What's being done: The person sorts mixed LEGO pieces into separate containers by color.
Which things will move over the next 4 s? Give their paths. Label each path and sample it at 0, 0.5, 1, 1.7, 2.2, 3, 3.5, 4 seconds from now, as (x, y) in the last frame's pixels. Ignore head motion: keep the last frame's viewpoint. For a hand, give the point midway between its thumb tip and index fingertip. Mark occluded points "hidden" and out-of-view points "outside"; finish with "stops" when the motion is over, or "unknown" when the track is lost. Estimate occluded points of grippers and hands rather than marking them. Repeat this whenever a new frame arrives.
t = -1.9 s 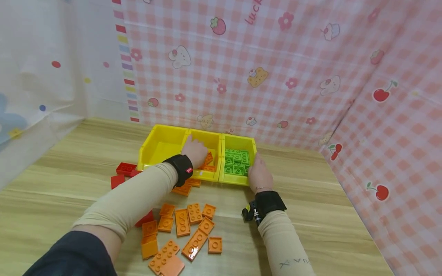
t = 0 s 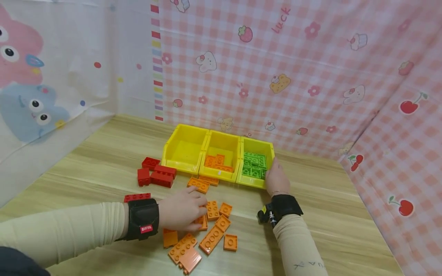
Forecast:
long orange LEGO plate: (201, 222) (201, 222) (201, 218) (221, 158) (222, 159) (220, 160) (216, 160) (211, 161)
left hand: (202, 218) (203, 218) (203, 216) (225, 154) (224, 152) (220, 157) (221, 159) (205, 180)

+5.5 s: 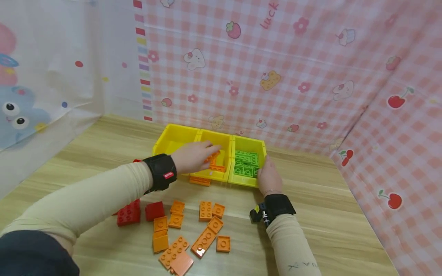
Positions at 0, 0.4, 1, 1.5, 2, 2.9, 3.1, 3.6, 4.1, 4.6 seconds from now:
orange rectangular LEGO plate: (211, 159) (205, 158) hidden hidden hidden (202, 155) (202, 155) (202, 155) (202, 155) hidden
long orange LEGO plate: (200, 181) (200, 181) (200, 181) (200, 181) (200, 181) (198, 187) (198, 187) (199, 186) (195, 194) (207, 166)
left hand: (215, 156) (215, 141) (211, 146) (206, 152) (214, 154) (198, 186) (198, 187) (194, 191) (196, 194) (206, 176)

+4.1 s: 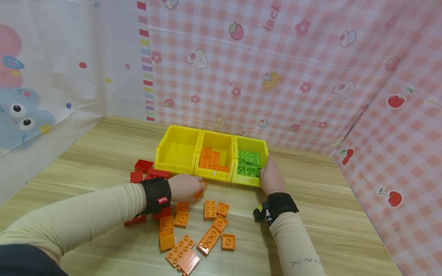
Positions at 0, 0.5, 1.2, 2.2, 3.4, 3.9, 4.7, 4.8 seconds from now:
long orange LEGO plate: (200, 193) (211, 166) (205, 161) (205, 161) (205, 153) (205, 153) hidden hidden
long orange LEGO plate: (209, 240) (209, 240) (209, 240) (209, 240) (214, 236) (214, 225) (218, 158) (218, 158)
left hand: (200, 194) (210, 175) (209, 147) (211, 151) (214, 235) (216, 218) (220, 146) (220, 146)

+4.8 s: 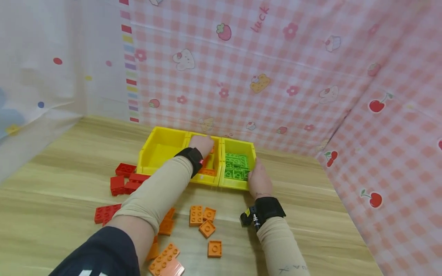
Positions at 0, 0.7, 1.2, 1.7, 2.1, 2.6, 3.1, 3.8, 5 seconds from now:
orange eight-stud LEGO plate: (164, 259) (164, 259) (164, 259) (164, 259) (164, 259) (164, 265) (186, 202) (211, 155) (212, 154)
left hand: (208, 148) (209, 155) (210, 157) (192, 191) (172, 238) (171, 259) (190, 212) (213, 149) (208, 150)

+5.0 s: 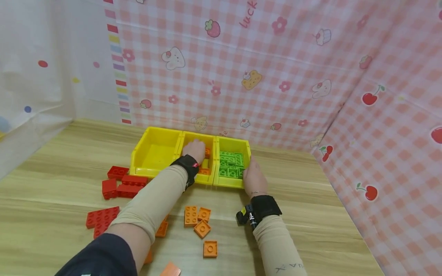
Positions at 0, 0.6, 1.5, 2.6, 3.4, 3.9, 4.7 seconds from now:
orange eight-stud LEGO plate: (207, 153) (203, 153) (197, 151) stops
small square orange LEGO plate: (162, 229) (162, 229) (162, 229) (176, 209) (187, 165) (186, 164) (182, 167)
left hand: (202, 149) (206, 153) (167, 213) (173, 211) (182, 166) (180, 171) (160, 213)

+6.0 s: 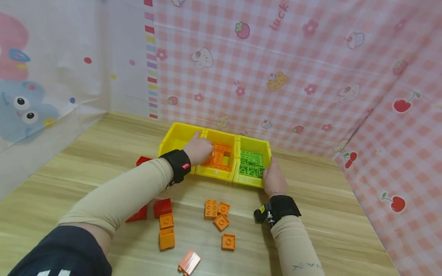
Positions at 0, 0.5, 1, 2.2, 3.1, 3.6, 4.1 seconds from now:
small square orange LEGO piece: (166, 221) (166, 221) (166, 221) (166, 224) (199, 191) (222, 160) (217, 162)
left hand: (210, 154) (206, 156) (208, 157) (169, 221) (200, 192) (220, 164) (217, 166)

